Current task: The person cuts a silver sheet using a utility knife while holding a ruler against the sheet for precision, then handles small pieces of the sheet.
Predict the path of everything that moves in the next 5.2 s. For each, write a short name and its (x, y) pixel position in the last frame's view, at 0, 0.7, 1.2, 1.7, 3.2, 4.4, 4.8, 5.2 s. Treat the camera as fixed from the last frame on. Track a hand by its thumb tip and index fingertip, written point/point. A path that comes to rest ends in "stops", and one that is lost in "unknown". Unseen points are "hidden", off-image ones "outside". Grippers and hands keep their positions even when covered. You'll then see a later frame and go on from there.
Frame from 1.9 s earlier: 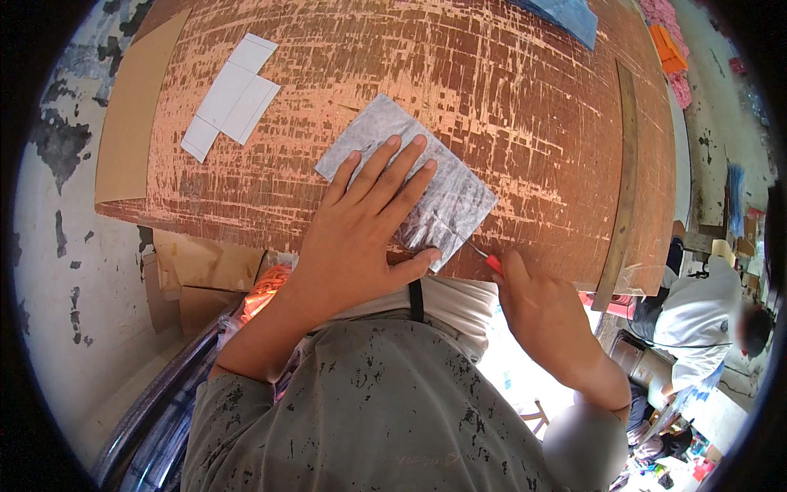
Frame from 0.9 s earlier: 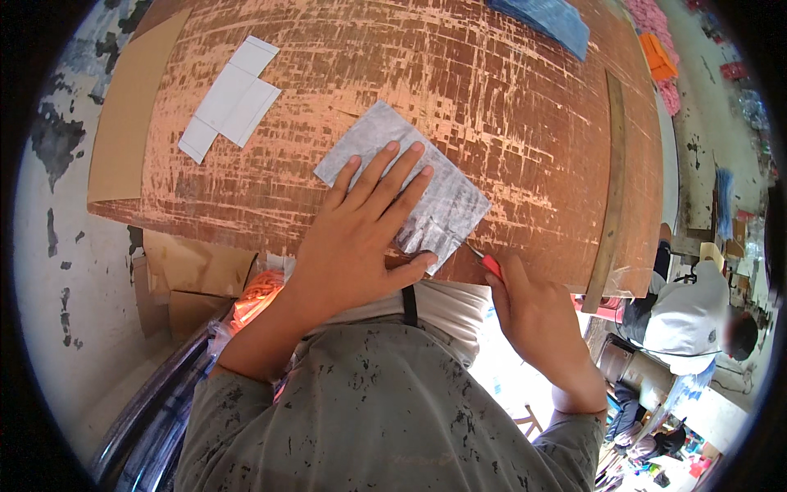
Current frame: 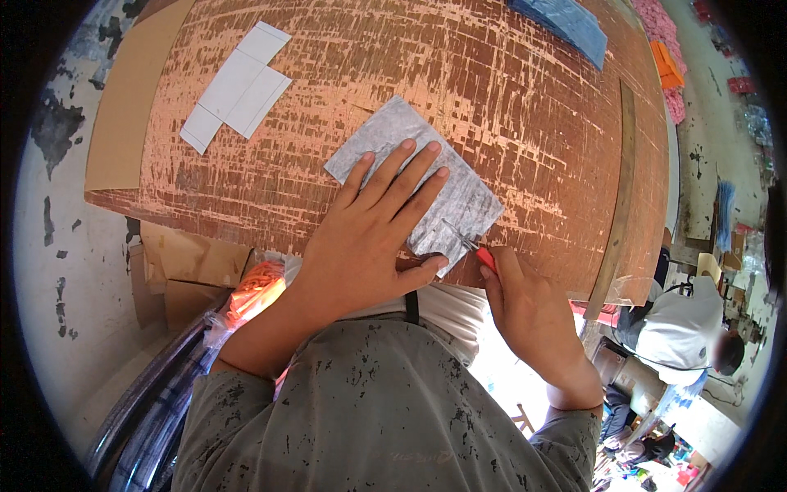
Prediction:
silver sheet: (416, 186) (416, 184) (414, 185) (416, 187) (399, 175) (410, 183) stops
red utility knife: (487, 258) (485, 257) (485, 256) (492, 265) (511, 280) (478, 253) (492, 265) (516, 277)
left hand: (439, 261)/(443, 172) (438, 262)/(444, 174) (439, 259)/(438, 171) (438, 261)/(440, 173) (426, 248)/(423, 160) (432, 261)/(436, 174) (431, 256)/(432, 170) (428, 258)/(428, 171)
right hand: (487, 276)/(497, 266) (485, 274)/(497, 267) (491, 278)/(501, 269) (497, 285)/(505, 276) (512, 293)/(520, 282) (481, 269)/(494, 263) (491, 280)/(504, 271) (511, 288)/(522, 281)

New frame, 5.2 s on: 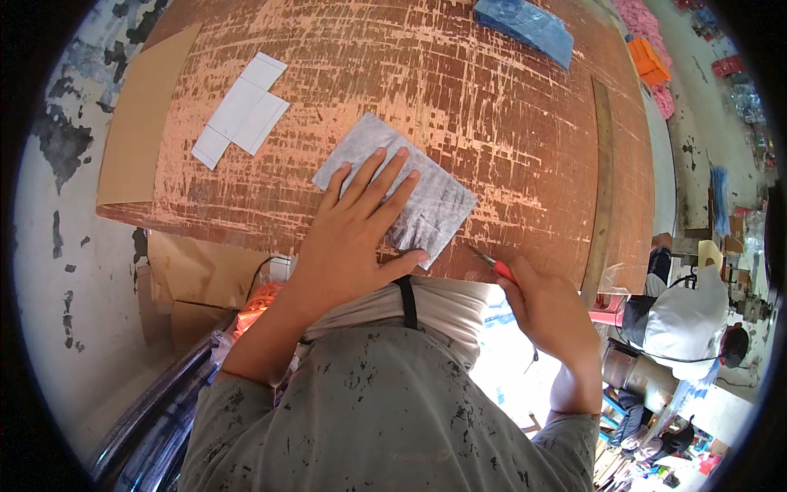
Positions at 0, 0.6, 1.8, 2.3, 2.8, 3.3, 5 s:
silver sheet: (396, 188) (398, 218) (398, 218) (398, 218) (398, 218) (395, 197) (390, 221)
red utility knife: (504, 271) (529, 261) (535, 259) (533, 258) (533, 258) (532, 262) (465, 256)
left hand: (419, 256)/(413, 176) outside outside outside/(453, 451) (411, 359)/(433, 291) (381, 243)/(391, 175) (419, 251)/(423, 181)
right hand: (500, 281)/(511, 274) (519, 265)/(523, 263) (522, 260)/(526, 264) (522, 261)/(525, 263) (522, 261)/(524, 264) (522, 263)/(524, 265) (463, 271)/(478, 270)

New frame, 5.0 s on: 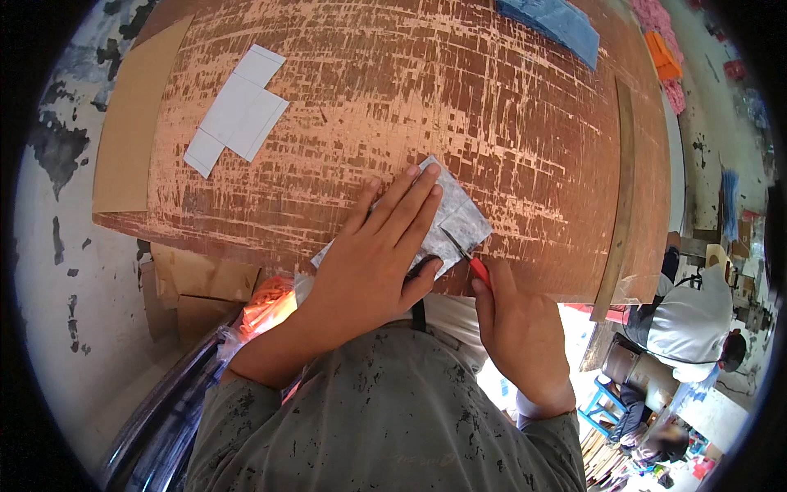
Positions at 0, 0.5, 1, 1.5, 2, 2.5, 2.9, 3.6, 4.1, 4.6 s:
red utility knife: (481, 271) (482, 271) (478, 267) (480, 272) (492, 289) (504, 294) (482, 269) (481, 268) (477, 266) (492, 286)
right hand: (479, 286)/(493, 286) (478, 284)/(491, 282) (477, 286)/(490, 276) (481, 287)/(494, 286) (489, 301)/(504, 300) (500, 308)/(514, 305) (478, 284)/(493, 279) (478, 285)/(491, 280) (473, 279)/(488, 269) (486, 299)/(503, 296)

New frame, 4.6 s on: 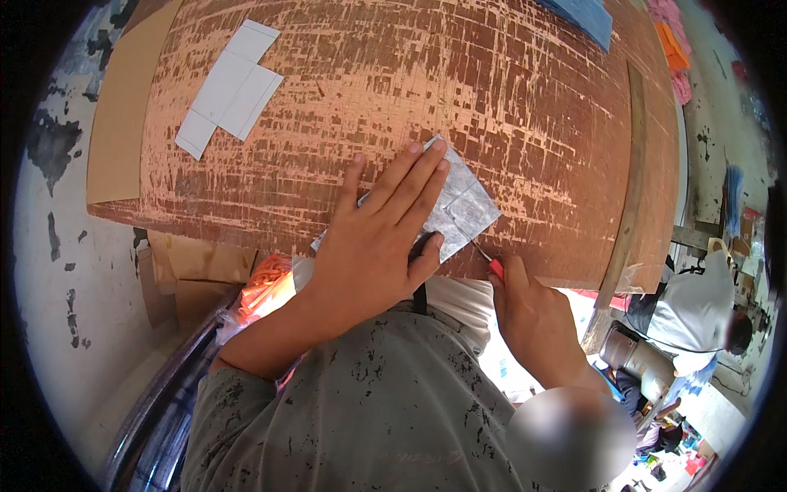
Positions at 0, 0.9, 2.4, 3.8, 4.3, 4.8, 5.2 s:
silver sheet: (407, 218) (400, 219) hidden hidden (381, 220) stops
red utility knife: (498, 269) (487, 252) (484, 252) (545, 247) (523, 199) (588, 188) (597, 197)
small square silver piece: hidden hidden hidden (492, 182) (500, 186) (526, 184) (525, 183)
right hand: (491, 283)/(509, 280) (482, 267)/(498, 265) (482, 267)/(499, 261) (530, 247)/(545, 221) (507, 198)/(521, 164) (573, 188)/(598, 179) (541, 200)/(568, 172)

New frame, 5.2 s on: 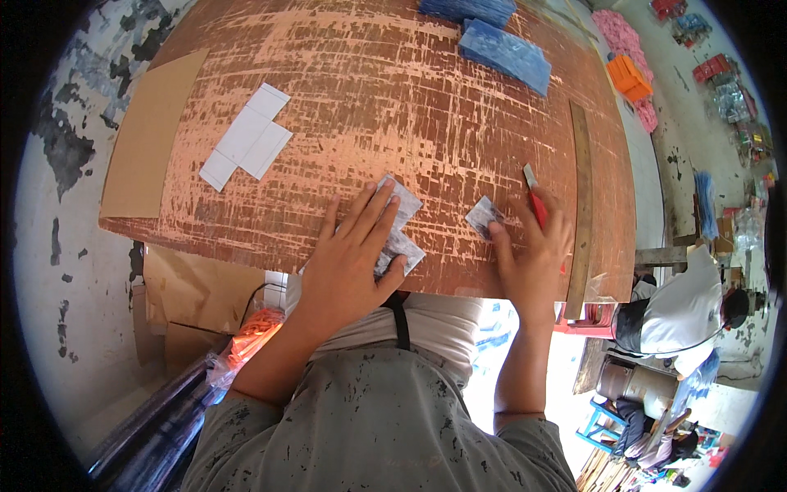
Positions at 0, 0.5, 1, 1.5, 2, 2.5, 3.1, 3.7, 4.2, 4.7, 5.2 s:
silver sheet: (365, 242) (368, 240) (374, 235) (374, 235) (374, 235) (374, 235) (380, 236) (379, 239) (400, 228) (403, 225) (412, 238)
red utility knife: (541, 214) (546, 221) (546, 221) (546, 221) (546, 221) (546, 221) (546, 221) (546, 221) (542, 219) (531, 257) (494, 291)
small square silver piece: (484, 218) (476, 237) (463, 263) (458, 266) (447, 268) (443, 270) (524, 332) hidden hidden hidden hidden
left hand: (398, 260)/(394, 200) (401, 258)/(402, 221) (434, 275)/(439, 256) (437, 278)/(431, 259) (433, 274)/(426, 256) (413, 268)/(425, 254) (376, 260)/(382, 239) (355, 318)/(355, 244) (404, 299)/(392, 248) (389, 280)/(396, 235) (388, 286)/(406, 245)
right hand: (497, 227)/(516, 200) (481, 242)/(493, 224) (472, 266)/(478, 245) (462, 273)/(472, 252) (453, 278)/(462, 255) (454, 279)/(462, 257) (516, 339)/(513, 322) (569, 295)/(574, 280) (536, 237)/(550, 211) (525, 281)/(519, 253) (485, 302)/(479, 284)

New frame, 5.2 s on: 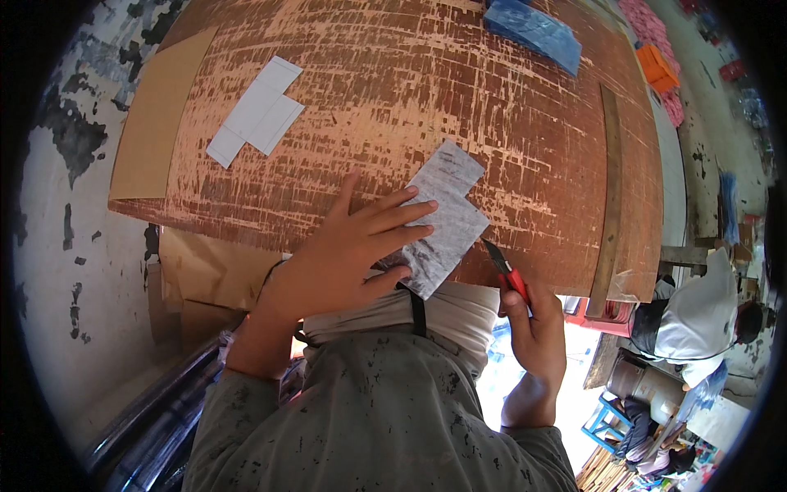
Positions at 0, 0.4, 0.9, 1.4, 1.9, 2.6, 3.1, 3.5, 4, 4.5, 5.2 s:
red utility knife: (516, 283) (475, 287) (459, 268) (453, 268) (452, 267) (453, 266) (476, 282) (483, 287) (460, 272) (454, 267) (452, 265)
left hand: (403, 271)/(424, 228) (422, 217)/(446, 182) (412, 203)/(433, 161) unknown
right hand: (505, 293)/(500, 273) (476, 302)/(476, 269) (467, 282)/(465, 250) (462, 287)/(466, 267) (463, 284)/(467, 266) (472, 284)/(475, 275) (488, 300)/(492, 289) (490, 299)/(499, 291) (466, 285)/(476, 275) (463, 282)/(472, 271) (471, 281)/(470, 269)

